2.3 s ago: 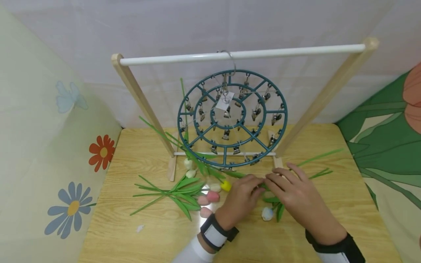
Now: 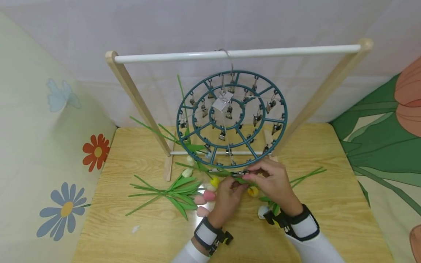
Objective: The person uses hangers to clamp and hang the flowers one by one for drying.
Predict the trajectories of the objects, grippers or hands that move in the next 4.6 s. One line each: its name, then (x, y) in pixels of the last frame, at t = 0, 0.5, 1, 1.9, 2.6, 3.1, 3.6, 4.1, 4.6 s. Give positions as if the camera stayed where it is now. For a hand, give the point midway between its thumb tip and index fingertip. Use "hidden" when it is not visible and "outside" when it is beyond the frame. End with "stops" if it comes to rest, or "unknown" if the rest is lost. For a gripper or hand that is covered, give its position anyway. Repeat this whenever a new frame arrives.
yellow tulip: (224, 174) (221, 173) (208, 167) stops
pale blue tulip: (273, 203) (273, 203) (273, 203) (273, 203) (285, 189) (283, 184) (270, 176) (247, 175) (244, 181)
left hand: (257, 179) (255, 180) (245, 177) (252, 188) (271, 198) (275, 191) (261, 183) (258, 185) (258, 187)
right hand: (255, 177) (252, 176) (277, 168) (304, 187) (300, 191) (295, 185) (306, 183) (286, 143) (275, 146)

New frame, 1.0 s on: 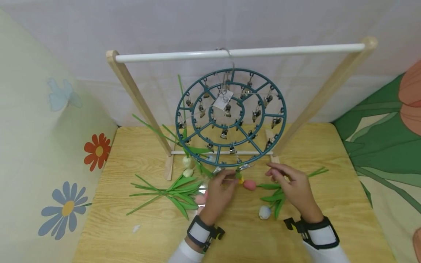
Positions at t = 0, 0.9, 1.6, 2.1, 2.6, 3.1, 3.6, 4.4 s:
pale blue tulip: (280, 196) (280, 196) (287, 190) (285, 185) (272, 177) (249, 176) (245, 182) (252, 179)
left hand: (246, 177) (253, 188) (272, 198) (276, 192) (262, 184) (259, 186) (259, 188) (265, 181)
right hand: (279, 168) (306, 187) (301, 191) (297, 186) (308, 183) (288, 143) (277, 146) (280, 161)

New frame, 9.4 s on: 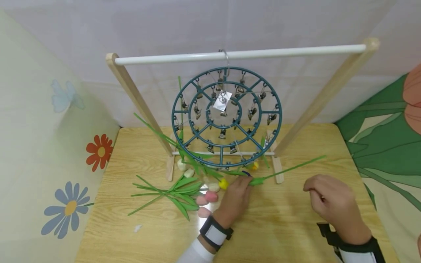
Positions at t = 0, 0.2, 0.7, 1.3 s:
deep pink tulip: (270, 176) (264, 174) (254, 181) (251, 183)
left hand: (262, 182) (259, 182) (253, 186) (254, 188)
right hand: (317, 186) (311, 164) (287, 119) (278, 117)

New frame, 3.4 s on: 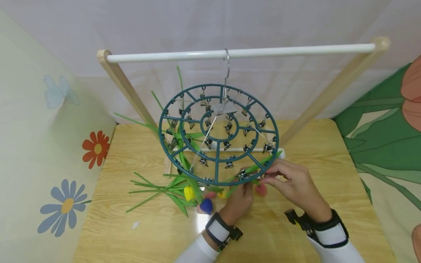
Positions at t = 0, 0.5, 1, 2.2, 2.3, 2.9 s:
round teal clip hanger: (219, 134) (219, 134) (219, 134) (224, 115) (225, 115) (231, 121)
deep pink tulip: (253, 174) (251, 176) (251, 174) (250, 154) stops
left hand: (264, 174) (266, 175) (268, 172) (202, 176) (198, 176) (171, 185)
right hand: (271, 180) (271, 180) (273, 175) (289, 118) (288, 118) (290, 138)

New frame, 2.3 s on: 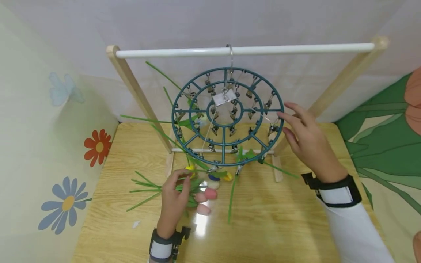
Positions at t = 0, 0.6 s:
round teal clip hanger: (228, 116) (235, 122)
left hand: (199, 176) (171, 184)
right hand: (291, 121) (293, 142)

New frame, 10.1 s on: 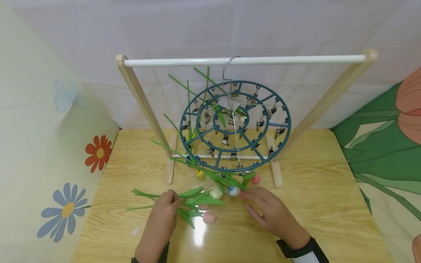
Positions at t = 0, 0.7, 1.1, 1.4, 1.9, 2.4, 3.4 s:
cream white tulip: (184, 200) (221, 207) (229, 195) (231, 193) (232, 196) stops
left hand: (188, 204) (224, 206) (231, 206) (235, 198) (239, 195) (239, 199) (247, 198)
right hand: (251, 201) (240, 207) (252, 202) (252, 199) (266, 192) (286, 145) (268, 181)

